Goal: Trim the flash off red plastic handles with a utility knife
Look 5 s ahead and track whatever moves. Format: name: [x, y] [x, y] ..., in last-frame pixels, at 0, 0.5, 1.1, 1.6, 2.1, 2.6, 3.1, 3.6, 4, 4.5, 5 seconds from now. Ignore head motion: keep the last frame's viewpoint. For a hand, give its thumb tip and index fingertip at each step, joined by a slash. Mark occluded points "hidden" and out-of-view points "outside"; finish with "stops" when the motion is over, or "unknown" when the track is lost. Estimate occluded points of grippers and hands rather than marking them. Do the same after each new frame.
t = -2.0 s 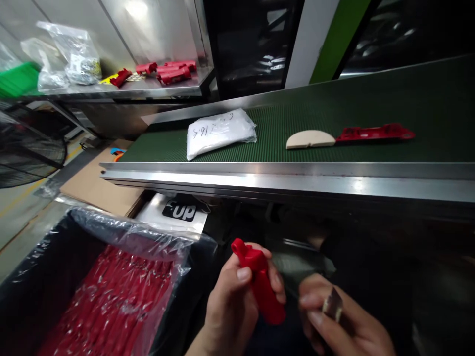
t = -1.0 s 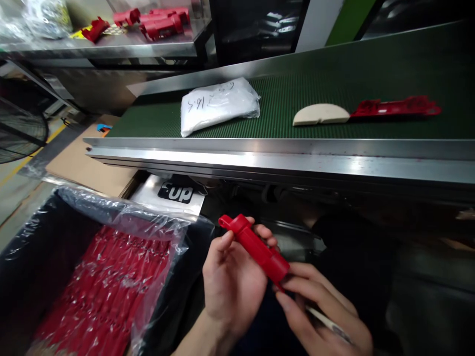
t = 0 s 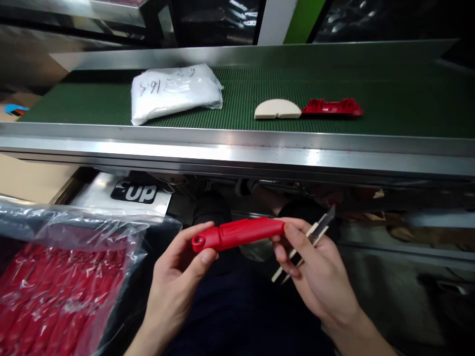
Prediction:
red plastic handle: [239, 233] [234, 286] [216, 300] [216, 306] [217, 304] [212, 286] [209, 271] [207, 290] [209, 298] [216, 301] [209, 321]
wooden-handled utility knife: [306, 244] [279, 224] [255, 232] [232, 239] [235, 240] [282, 260] [272, 292] [289, 237] [282, 241] [301, 219] [280, 247]
left hand: [215, 242]/[208, 226] [241, 264]/[237, 227] [223, 259]/[225, 246] [216, 258]/[226, 250] [217, 254]/[227, 250] [209, 242]/[222, 238] [206, 230]/[217, 225] [237, 263]/[223, 245] [239, 272]/[223, 253] [243, 285]/[237, 269] [228, 287]/[244, 275]
right hand: [286, 227]/[274, 226] [253, 232]/[246, 243] [260, 245]/[236, 224] [263, 254]/[238, 239] [263, 257]/[239, 241] [262, 280]/[233, 269] [253, 308]/[226, 301] [277, 254]/[248, 237] [267, 256]/[239, 243] [284, 231]/[264, 212] [271, 266]/[243, 254]

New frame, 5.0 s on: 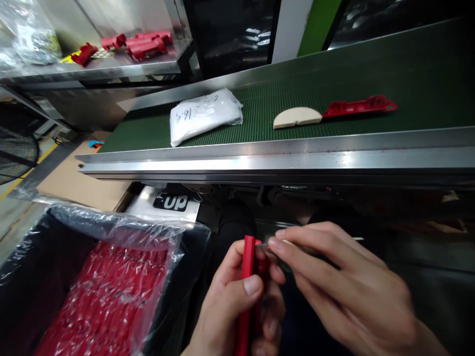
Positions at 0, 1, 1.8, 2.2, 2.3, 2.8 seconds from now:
red plastic handle: [246, 302] [243, 322] [245, 321] [247, 315] [245, 307] [251, 306]
wooden-handled utility knife: [308, 244] [309, 235] [329, 289] [327, 246] [306, 248] [317, 228]
left hand: [261, 273]/[274, 269] [242, 277]/[283, 302] [250, 279]/[292, 306] [249, 267]/[276, 260] [247, 264]/[268, 250] [266, 274]/[276, 257]
right hand: [300, 262]/[272, 249] [301, 260]/[275, 259] [279, 272]/[265, 260] [285, 236]/[287, 241] [282, 251]/[283, 225] [281, 217]/[281, 234]

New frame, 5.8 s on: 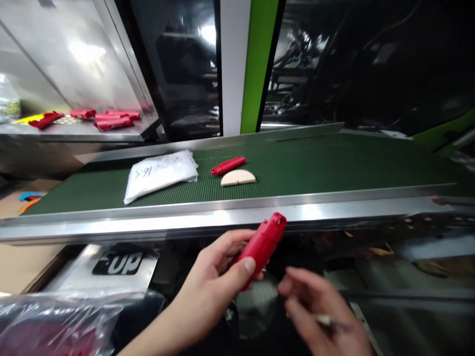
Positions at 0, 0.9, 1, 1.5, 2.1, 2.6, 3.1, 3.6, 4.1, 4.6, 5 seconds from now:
red plastic handle: [260, 249] [216, 306] [218, 305] [217, 308] [212, 313] [216, 307] [218, 301] [213, 306] [212, 306] [201, 319] [199, 342]
wooden-handled utility knife: [330, 323] [284, 302] [284, 300] [278, 306] [278, 327] [267, 311] [264, 307] [265, 313] [265, 334] outside [238, 310]
left hand: [260, 252]/[264, 237] [199, 329]/[192, 299] [198, 331]/[194, 296] [197, 335]/[193, 294] [180, 289]/[187, 285] [181, 305]/[191, 290] [184, 298]/[195, 289] [184, 294]/[190, 273] [207, 303]/[193, 277] [203, 297]/[205, 283] [203, 293]/[205, 290]
right hand: [287, 296]/[287, 266] [263, 294]/[257, 275] [263, 292]/[257, 273] [260, 294]/[256, 279] [254, 315]/[254, 295] [253, 287]/[252, 287] [251, 283]/[251, 287] [249, 299]/[249, 292] [237, 318]/[234, 307] [223, 348]/[202, 341] [228, 329]/[223, 298]

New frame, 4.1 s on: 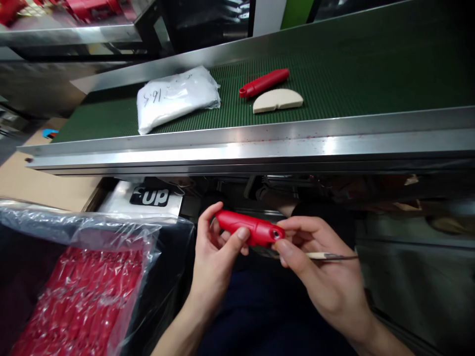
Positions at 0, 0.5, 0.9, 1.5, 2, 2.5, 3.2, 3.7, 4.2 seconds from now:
red plastic handle: [250, 227] [239, 237] [236, 254] [236, 257] [235, 291] [235, 292] [227, 272] [223, 251] [241, 286]
wooden-handled utility knife: [319, 255] [305, 278] [283, 233] [272, 230] [251, 228] [254, 230] [296, 276] [276, 258] [284, 227]
left hand: [243, 225]/[222, 204] [234, 221]/[234, 211] [236, 218]/[237, 216] [230, 220]/[240, 225] [230, 238]/[251, 247] [230, 240]/[252, 252] [223, 224]/[237, 232] [217, 208]/[233, 219] [239, 235]/[252, 253]
right hand: [280, 240]/[277, 230] [266, 262]/[247, 255] [270, 247]/[264, 221] [273, 242]/[255, 210] [281, 247]/[258, 231] [281, 246]/[257, 230] [279, 290]/[252, 285] [296, 269]/[272, 259] [265, 230]/[253, 238]

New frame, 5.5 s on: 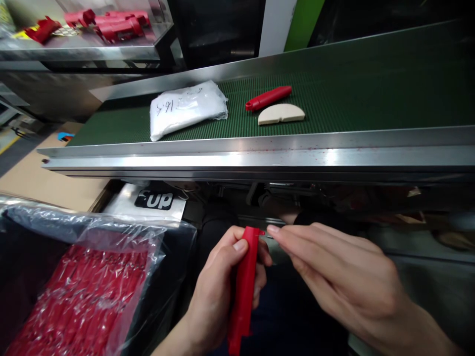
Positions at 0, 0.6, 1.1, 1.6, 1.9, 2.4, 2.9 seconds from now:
red plastic handle: [243, 288] [239, 286] [242, 295] [238, 293] [238, 295] [234, 298] [233, 299]
wooden-handled utility knife: [266, 233] [310, 234] [313, 229] [303, 240] [303, 240] [302, 234] [303, 233]
left hand: [245, 241]/[260, 257] [267, 256]/[258, 253] [272, 263]/[262, 262] [257, 257]/[268, 263] [258, 267]/[269, 270] [248, 250]/[276, 293] [247, 248]/[276, 294]
right hand: [296, 249]/[276, 232] [296, 250]/[274, 235] [301, 242]/[279, 224] [294, 254]/[272, 238] [293, 247]/[271, 229] [297, 251]/[272, 241] [296, 250]/[270, 240]

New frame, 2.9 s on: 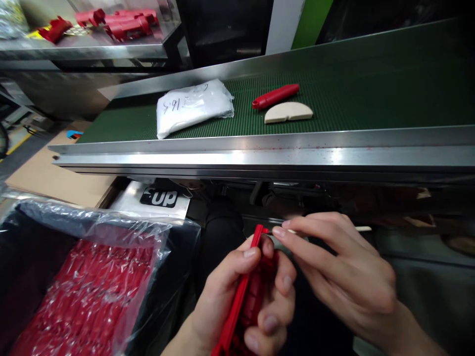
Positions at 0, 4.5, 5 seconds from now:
red plastic handle: [242, 294] hidden [256, 227]
wooden-handled utility knife: [312, 231] [349, 107] [349, 107]

